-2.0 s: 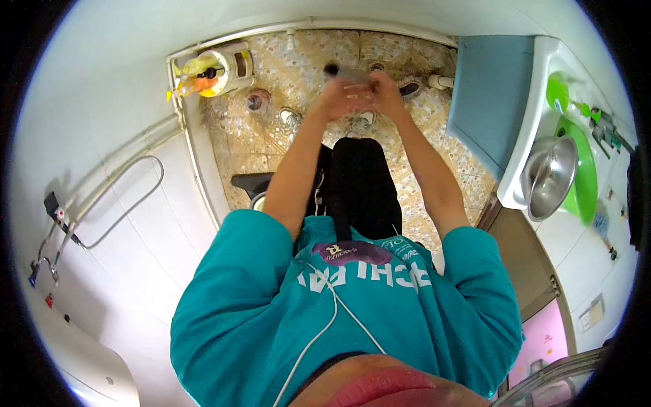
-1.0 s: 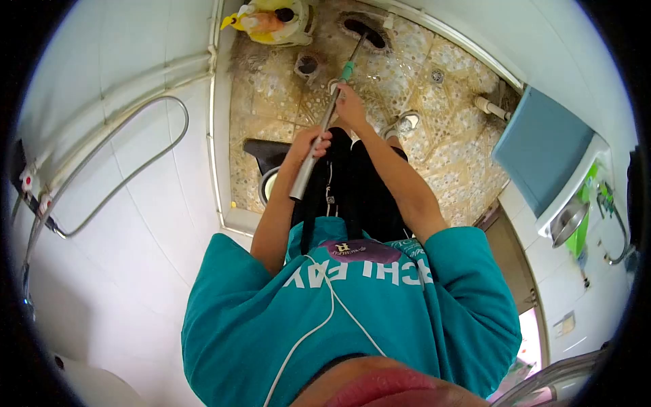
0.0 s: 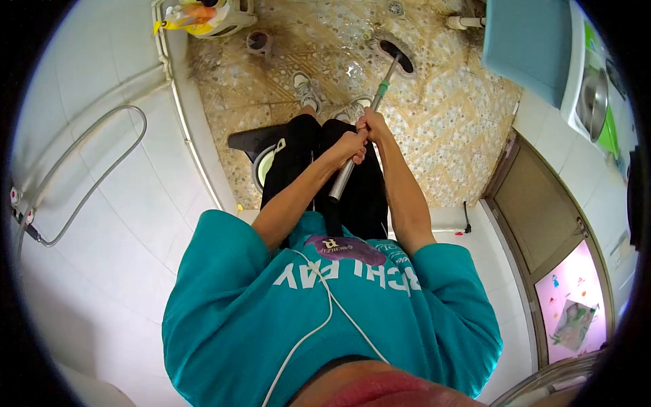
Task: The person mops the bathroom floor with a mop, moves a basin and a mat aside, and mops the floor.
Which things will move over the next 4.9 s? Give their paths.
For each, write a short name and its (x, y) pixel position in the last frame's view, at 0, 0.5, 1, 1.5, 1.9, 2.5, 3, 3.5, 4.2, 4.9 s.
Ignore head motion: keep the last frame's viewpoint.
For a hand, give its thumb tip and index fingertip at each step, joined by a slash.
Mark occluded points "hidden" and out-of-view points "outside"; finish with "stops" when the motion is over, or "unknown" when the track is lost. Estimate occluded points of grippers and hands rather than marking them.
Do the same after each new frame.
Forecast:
mop with metal handle and green collar: (380, 94) (276, 90) (233, 139) (227, 137) (234, 133) (283, 116) (282, 116) (356, 64) outside (335, 22)
left hand: (368, 130)/(363, 142) (268, 140)/(274, 151) (258, 166)/(268, 171) (272, 141)/(284, 145) (276, 129)/(286, 134) (332, 110)/(339, 115) (339, 117)/(345, 123) (404, 95)/(404, 101) (316, 23)/(317, 32) (355, 57)/(351, 67)
right hand: (362, 106)/(367, 114) (277, 119)/(276, 126) (251, 154)/(261, 160) (281, 169)/(294, 174) (292, 165)/(299, 171) (355, 141)/(368, 144) (359, 150)/(372, 154) (426, 133)/(435, 146) (311, 38)/(318, 47) (351, 83)/(345, 96)

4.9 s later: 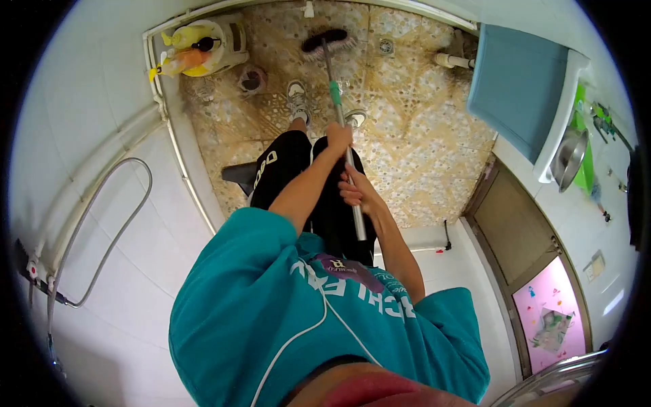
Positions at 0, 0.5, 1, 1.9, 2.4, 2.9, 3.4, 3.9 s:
mop with metal handle and green collar: (335, 93) (345, 87) (367, 126) (340, 160) (351, 176) (291, 153) (360, 202) (307, 191)
left hand: (350, 124)/(346, 132) (367, 126)/(364, 133) (375, 164)/(367, 164) (360, 201)/(359, 204) (361, 211)/(360, 217) (307, 190)/(308, 195) (374, 230)/(375, 235) (325, 216)/(329, 220)
right hand: (349, 164)/(344, 179) (372, 164)/(368, 173) (373, 203)/(369, 214) (365, 242)/(361, 245) (363, 254)/(358, 262) (316, 235)/(313, 242) (381, 269)/(379, 275) (334, 254)/(336, 262)

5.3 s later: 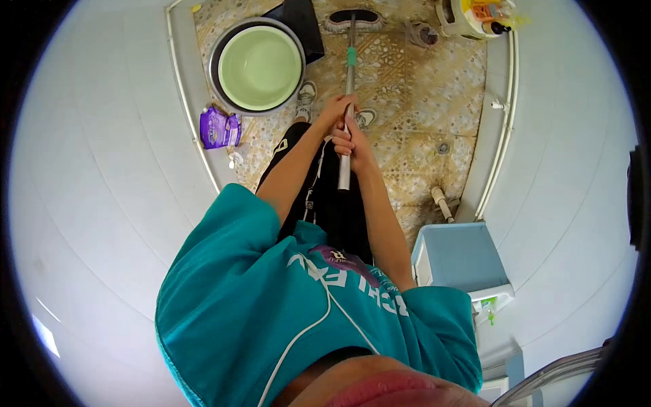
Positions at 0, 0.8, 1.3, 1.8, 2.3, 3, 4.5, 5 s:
mop with metal handle and green collar: (351, 57) (362, 29) (271, 11) stops
stack of nested basins with green one on top: (258, 66) (258, 66) (258, 66) (258, 66) (258, 74) (267, 74) (430, 139) (440, 140)
left hand: (353, 95)/(354, 106) (277, 35)/(285, 42) (234, 19)/(247, 14) (262, 93)/(264, 94) (239, 92)/(220, 95) (229, 91)/(223, 92) (438, 111)/(435, 91) (429, 105)/(427, 93)
right hand: (350, 117)/(344, 127) (289, 32)/(286, 39) (262, 13)/(261, 20) (288, 70)/(291, 74) (285, 80)/(302, 70) (306, 70)/(315, 68) (431, 178)/(429, 183) (429, 156)/(433, 160)

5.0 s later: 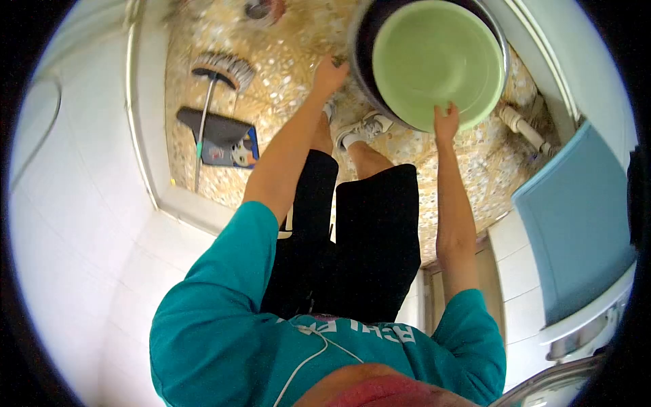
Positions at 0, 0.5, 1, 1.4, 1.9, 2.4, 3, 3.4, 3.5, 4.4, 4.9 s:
blue penguin mat with black backing: (224, 138) (224, 138) (224, 138) (219, 142) (200, 141) (199, 119) (283, 94) (378, 82) (410, 82) (415, 59) (415, 59)
left hand: (347, 63)/(332, 52) (239, 144)/(242, 145) (230, 147)/(232, 146) (230, 142)/(232, 142) (185, 151)/(195, 149) (175, 149)/(179, 141) (256, 153)/(256, 142) (346, 139)/(338, 125) (371, 137)/(364, 120) (202, 170)/(208, 166) (200, 148)/(203, 144)
right hand: (436, 106)/(449, 103) (269, 135)/(273, 130) (230, 140)/(233, 133) (232, 132)/(232, 121) (189, 161)/(188, 155) (192, 153)/(212, 137) (274, 120)/(285, 110) (395, 103)/(402, 94) (423, 99)/(426, 95) (202, 156)/(208, 152) (198, 126)/(192, 122)

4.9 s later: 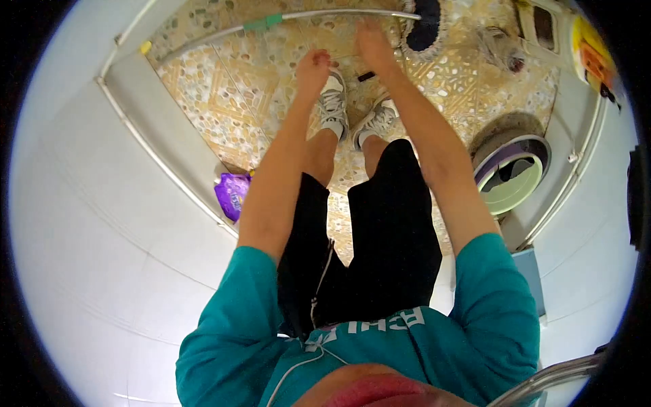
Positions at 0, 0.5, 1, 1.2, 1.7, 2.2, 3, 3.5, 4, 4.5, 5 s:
mop with metal handle and green collar: (262, 22) (277, 64) (286, 77) (289, 84) (296, 85) (330, 108) (459, 197) (391, 216) (273, 216) (358, 223) (253, 206)
small black tube: (366, 76) (366, 76) (367, 75) (368, 75) (381, 90) (479, 200) hidden hidden hidden hidden hidden
left hand: (322, 55)/(321, 51) (257, 62)/(264, 66) (269, 73)/(274, 75) (277, 78)/(282, 79) (283, 81)/(290, 85) (352, 125)/(361, 117) (479, 222)/(472, 215) (383, 238)/(377, 229) (256, 272)/(282, 261) (408, 232)/(413, 237) (305, 215)/(324, 222)
right hand: (359, 32)/(356, 17) (365, 34)/(355, 25) (364, 77)/(374, 74) (367, 71)/(372, 82) (380, 88)/(386, 92) (494, 208)/(488, 205) (498, 292)/(504, 275) (305, 335)/(315, 339) (313, 295)/(301, 293) (434, 316)/(429, 301) (349, 314)/(348, 298)

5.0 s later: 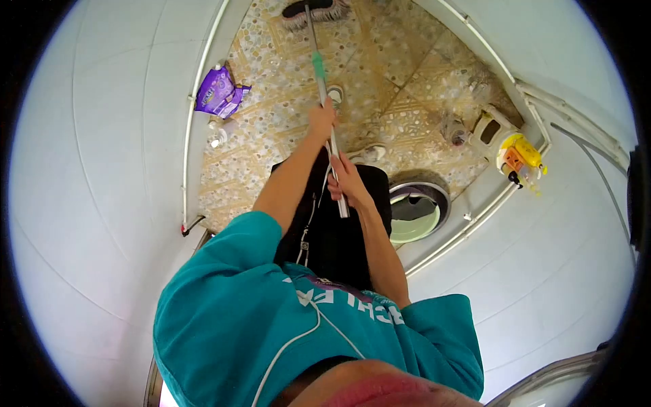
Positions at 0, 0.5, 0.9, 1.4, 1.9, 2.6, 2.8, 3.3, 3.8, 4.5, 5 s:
mop with metal handle and green collar: (318, 66) (327, 80) (366, 107) (338, 57) (358, 85) (405, 137) (417, 137) (408, 139) (394, 163) (383, 200) (408, 166)
left hand: (329, 98)/(333, 111) (344, 113)/(340, 124) (385, 140)/(386, 154) (356, 86)/(360, 100) (375, 113)/(375, 123) (405, 160)/(398, 172) (418, 159)/(410, 169) (400, 155)/(392, 163) (372, 190)/(365, 190) (361, 213)/(353, 219) (385, 177)/(377, 183)
right hand: (334, 159)/(331, 154) (364, 181)/(354, 177) (408, 206)/(397, 201) (364, 115)/(361, 128) (375, 128)/(376, 142) (404, 178)/(399, 186) (413, 174)/(408, 187) (386, 192)/(379, 196) (366, 209)/(356, 216) (360, 240)/(354, 247) (384, 204)/(375, 215)

